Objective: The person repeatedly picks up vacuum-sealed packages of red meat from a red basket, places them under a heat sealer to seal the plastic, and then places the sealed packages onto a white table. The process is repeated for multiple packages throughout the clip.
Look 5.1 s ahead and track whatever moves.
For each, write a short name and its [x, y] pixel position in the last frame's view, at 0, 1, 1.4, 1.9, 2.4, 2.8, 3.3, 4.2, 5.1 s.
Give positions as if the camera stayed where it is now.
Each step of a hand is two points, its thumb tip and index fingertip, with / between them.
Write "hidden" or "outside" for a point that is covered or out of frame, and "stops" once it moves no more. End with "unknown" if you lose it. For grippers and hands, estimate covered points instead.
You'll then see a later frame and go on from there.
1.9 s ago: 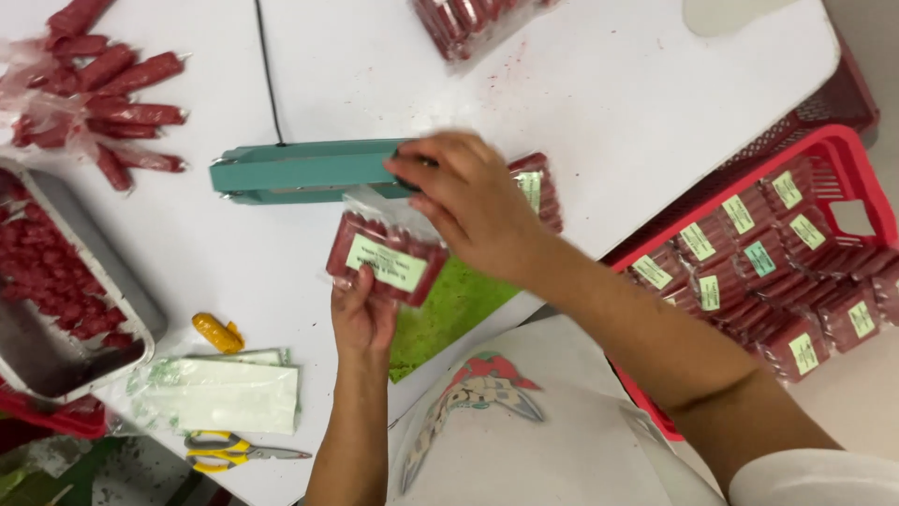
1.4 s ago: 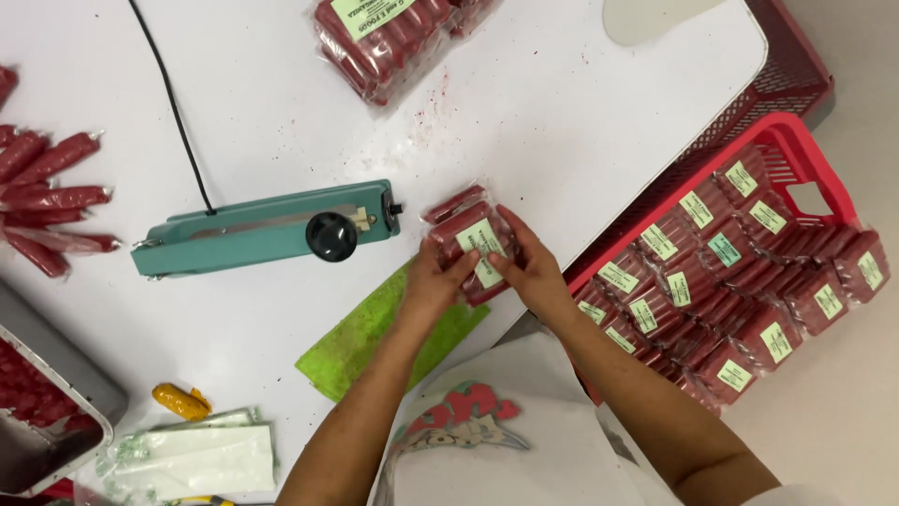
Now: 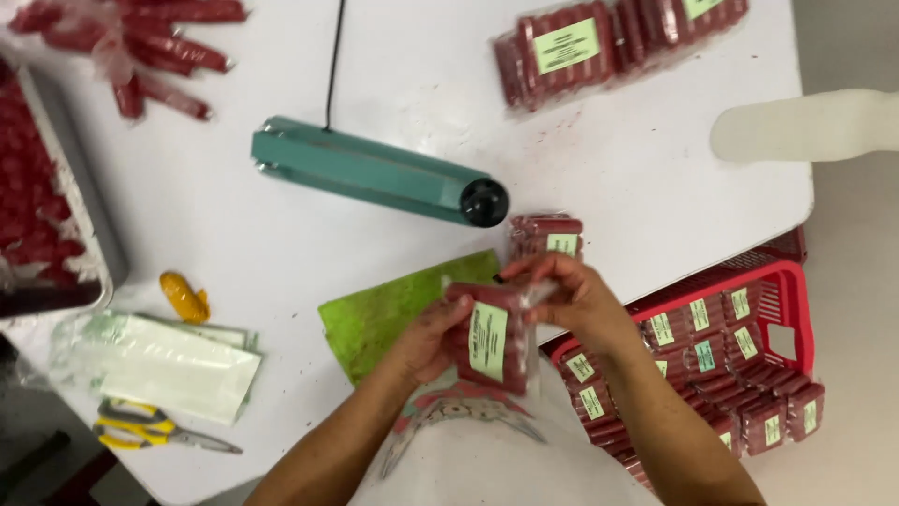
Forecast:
labeled pack of red sausages: [489, 337] [372, 212] [373, 216] [374, 215] [373, 216] [370, 212] [366, 289] [365, 347] [379, 352]
left hand: [476, 295]/[497, 298] [332, 216]/[339, 208] [334, 212]/[342, 205] [333, 213]/[340, 205] [331, 213]/[340, 206] [340, 217]/[337, 207] [327, 327]/[343, 265] [339, 391]/[329, 337] [360, 399]/[356, 349]
right hand: [521, 320]/[528, 285] [441, 169]/[439, 168] [447, 170]/[445, 168] [444, 168]/[445, 170] [445, 169]/[446, 172] [445, 169]/[446, 171] [460, 280]/[454, 232] [472, 419]/[468, 403] [515, 359]/[527, 357]

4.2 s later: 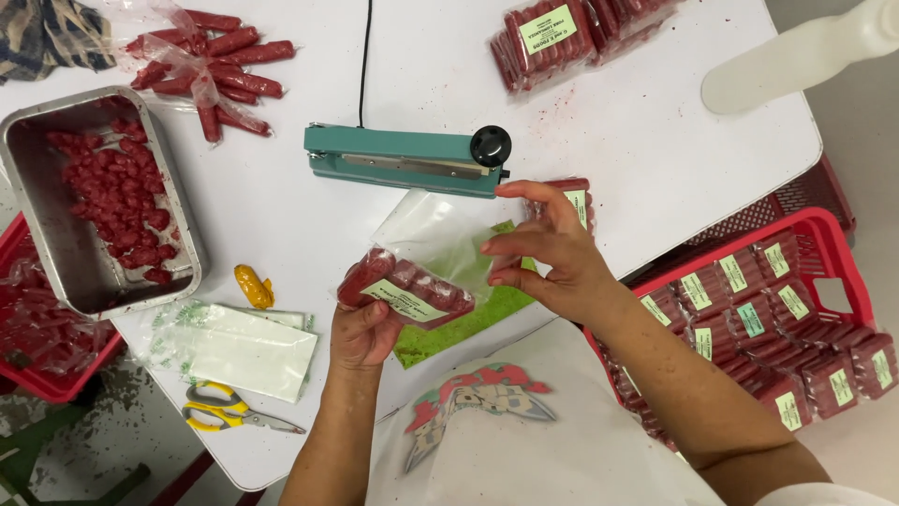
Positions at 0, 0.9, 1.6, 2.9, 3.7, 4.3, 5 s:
labeled pack of red sausages: [406, 292] [418, 285] [450, 274] [566, 213] stops
labeled pack of red sausages: [548, 34] [548, 34] [548, 34] [575, 69] [452, 240] [407, 194] [403, 197]
left hand: [386, 305]/[376, 259] [404, 290]/[397, 253] [439, 259]/[428, 244] [567, 192]/[540, 157] [433, 217]/[440, 209] [369, 188]/[380, 179] [372, 182]/[378, 175]
right hand: [494, 278]/[486, 249] [527, 242]/[537, 239] [527, 254]/[510, 205] [573, 91]/outside [488, 139]/[487, 82] [455, 126]/[452, 122] [458, 125]/[450, 123]

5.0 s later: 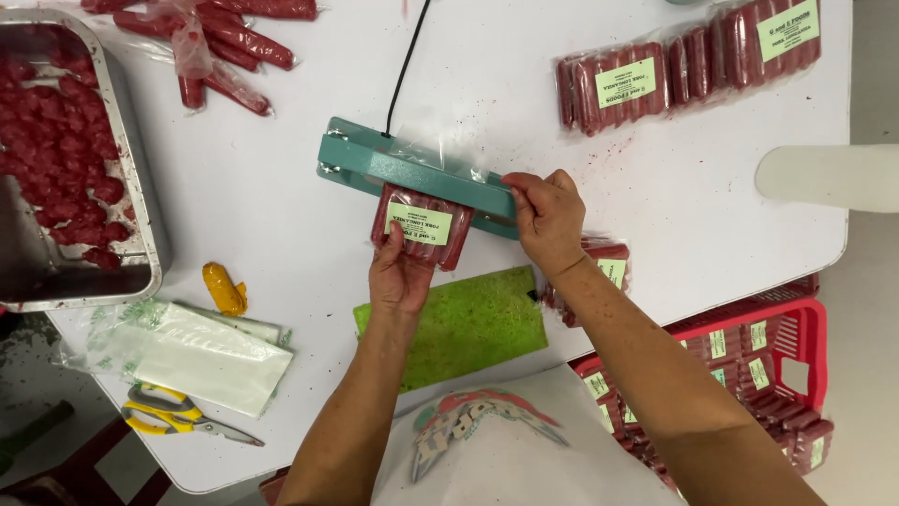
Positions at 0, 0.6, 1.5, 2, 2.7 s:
teal heat sealer: [419, 176] [418, 174] [419, 178] [439, 185] [439, 185]
labeled pack of red sausages: [420, 228] [422, 227] [435, 242] [599, 383] [684, 319]
left hand: [393, 220]/[400, 207] [394, 219]/[398, 204] [405, 232]/[408, 216] [504, 329]/[499, 306] [606, 280]/[585, 277]
right hand: [515, 187]/[505, 181] [515, 187]/[506, 183] [518, 195]/[512, 177] [552, 379]/[591, 317] [653, 287]/[657, 258]

